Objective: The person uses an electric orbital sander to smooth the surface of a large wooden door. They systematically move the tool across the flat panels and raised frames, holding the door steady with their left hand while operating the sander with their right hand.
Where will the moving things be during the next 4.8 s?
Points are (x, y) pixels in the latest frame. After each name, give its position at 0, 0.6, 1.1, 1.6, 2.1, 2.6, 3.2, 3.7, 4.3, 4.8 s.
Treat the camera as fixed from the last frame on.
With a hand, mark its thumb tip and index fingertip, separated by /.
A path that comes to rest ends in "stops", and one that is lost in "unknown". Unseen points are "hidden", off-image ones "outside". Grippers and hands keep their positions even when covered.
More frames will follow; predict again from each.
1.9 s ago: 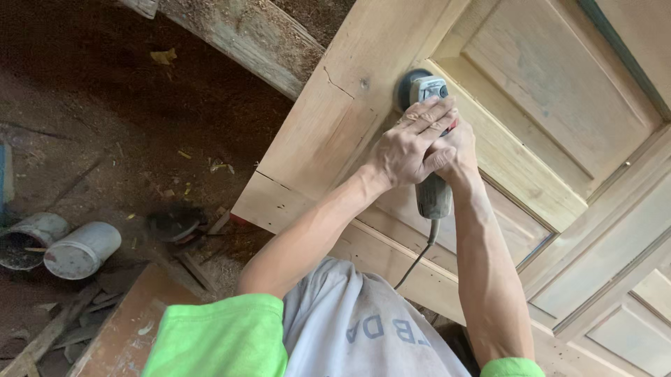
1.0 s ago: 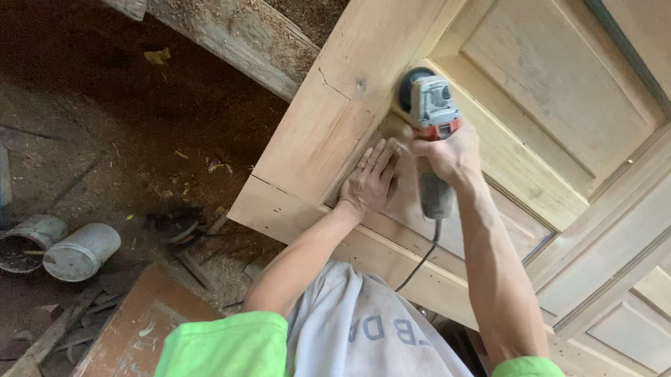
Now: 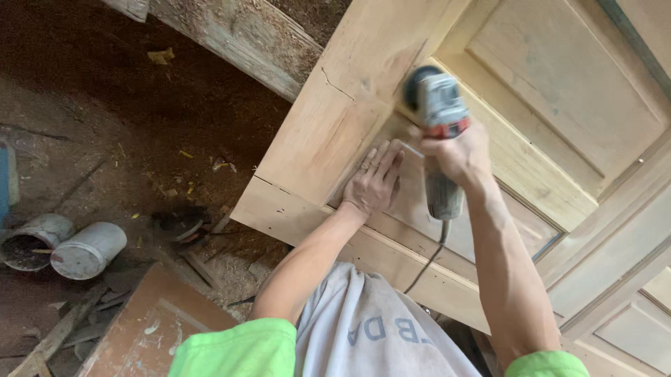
gray and red corded electric sander: (442, 136) (455, 130) (443, 110) (435, 127) (450, 150) (455, 157) (445, 110) (454, 122) (465, 174) (470, 180)
right hand: (422, 142)/(436, 118) (427, 134)/(440, 116) (426, 117)/(433, 97) (419, 129)/(430, 112) (440, 153)/(450, 137) (445, 158)/(460, 138) (418, 126)/(431, 111) (427, 131)/(442, 112) (455, 173)/(472, 159) (462, 178)/(479, 166)

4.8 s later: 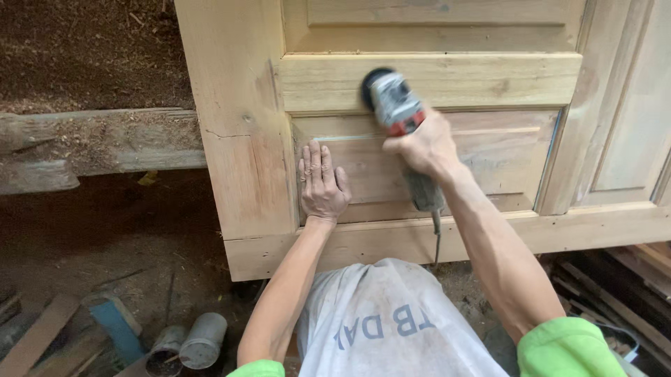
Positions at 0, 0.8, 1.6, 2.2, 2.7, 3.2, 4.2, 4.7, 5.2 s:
gray and red corded electric sander: (405, 132) (553, 144) (323, 118) (489, 113) (311, 90) (435, 114) (569, 130) (430, 132) (599, 133)
left hand: (338, 167)/(323, 146) (341, 171)/(325, 147) (352, 169)/(329, 145) (345, 164)/(329, 140) (347, 163)/(330, 141) (343, 163)/(330, 140) (349, 175)/(332, 151) stops
right hand: (392, 138)/(407, 111) (534, 142)/(539, 137) (308, 133)/(334, 100) (467, 117)/(472, 107) (296, 103)/(320, 70) (419, 122)/(441, 101) (553, 129)/(562, 125) (420, 146)/(442, 119) (586, 131)/(590, 131)

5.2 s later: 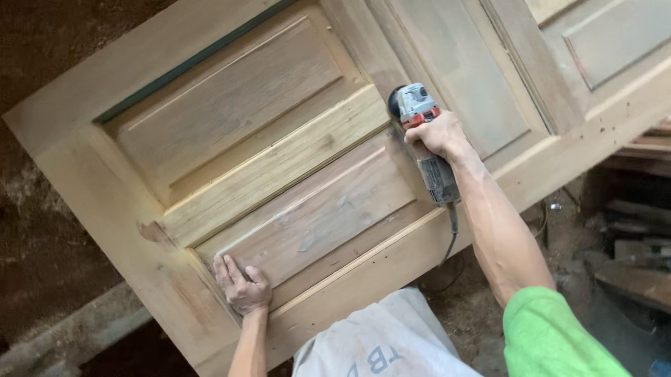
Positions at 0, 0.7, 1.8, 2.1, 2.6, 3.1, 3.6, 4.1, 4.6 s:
gray and red corded electric sander: (425, 132) (217, 205) (197, 215) (305, 165) (282, 278) (384, 247) (365, 247) (314, 292) (440, 228)
left hand: (247, 267)/(226, 256) (237, 264)/(218, 256) (225, 269)/(212, 261) (238, 257)/(223, 247) (285, 287)/(268, 268) (409, 259)/(404, 223) (394, 258)/(384, 226) (332, 302)/(317, 270) (483, 245)/(473, 214)
right hand: (409, 138)/(422, 132) (212, 223)/(211, 204) (190, 233)/(192, 216) (289, 181)/(292, 165) (282, 287)/(289, 263) (377, 252)/(377, 227) (344, 251)/(348, 234) (319, 294)/(323, 279) (475, 211)/(460, 187)

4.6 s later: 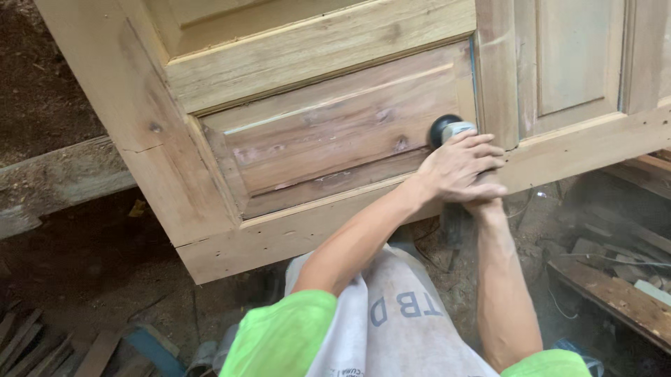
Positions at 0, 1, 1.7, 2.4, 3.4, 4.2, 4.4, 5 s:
gray and red corded electric sander: (458, 170) (362, 153) (407, 158) (215, 55) outside outside outside outside
left hand: (500, 194)/(497, 161) (280, 161)/(258, 138) (293, 155)/(270, 128) (274, 148)/(263, 131) stops
right hand: (505, 156)/(495, 128) (344, 163)/(368, 137) (390, 166)/(409, 149) (189, 64)/(223, 31) outside outside outside (185, 3)/outside

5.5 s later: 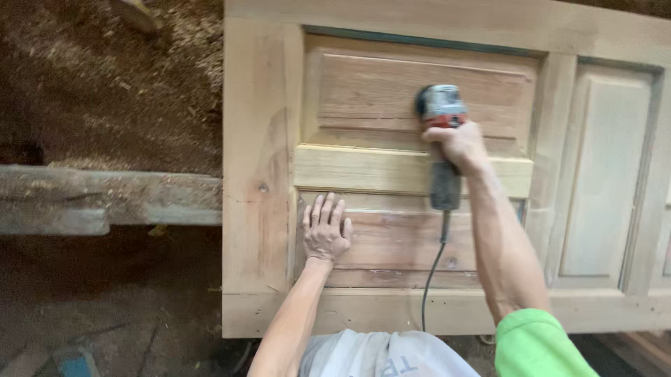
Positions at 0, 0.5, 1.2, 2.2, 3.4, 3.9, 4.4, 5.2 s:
gray and red corded electric sander: (443, 135) (422, 153) (550, 252) (445, 266) (492, 264) (627, 275) (639, 208) (641, 227)
left hand: (347, 220)/(341, 201) (353, 221)/(348, 203) (377, 237)/(364, 217) (343, 288)/(309, 287) (372, 271)/(337, 267) (507, 233)/(488, 209) (550, 212)/(522, 198) (551, 214)/(522, 200)
right hand: (427, 137)/(434, 130) (409, 155)/(415, 148) (543, 251)/(542, 237) (432, 278)/(430, 259) (479, 273)/(487, 255) (617, 282)/(619, 258) (630, 221)/(634, 195) (637, 238)/(633, 210)

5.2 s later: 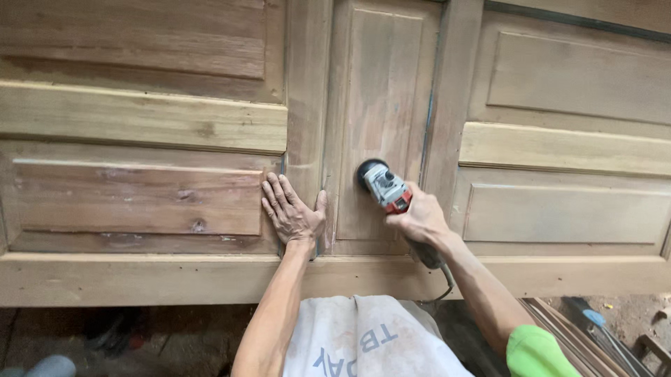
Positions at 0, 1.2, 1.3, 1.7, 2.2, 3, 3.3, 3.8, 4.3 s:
gray and red corded electric sander: (399, 206) (402, 84) (396, 132) (387, 216) (427, 67) (403, 221) (410, 192) (446, 57) (417, 147)
left hand: (323, 192)/(278, 175) (323, 190)/(280, 173) (324, 189)/(282, 173) (327, 193)/(290, 173) (332, 185)/(291, 167) (328, 182)/(284, 163) (331, 183)/(285, 161) (328, 186)/(285, 165) (317, 179)/(277, 160)
right hand: (388, 219)/(399, 187) (388, 98)/(395, 82) (385, 145)/(387, 107) (379, 229)/(387, 199) (413, 82)/(417, 66) (397, 241)/(401, 211) (397, 210)/(402, 170) (433, 71)/(437, 55) (404, 163)/(414, 138)

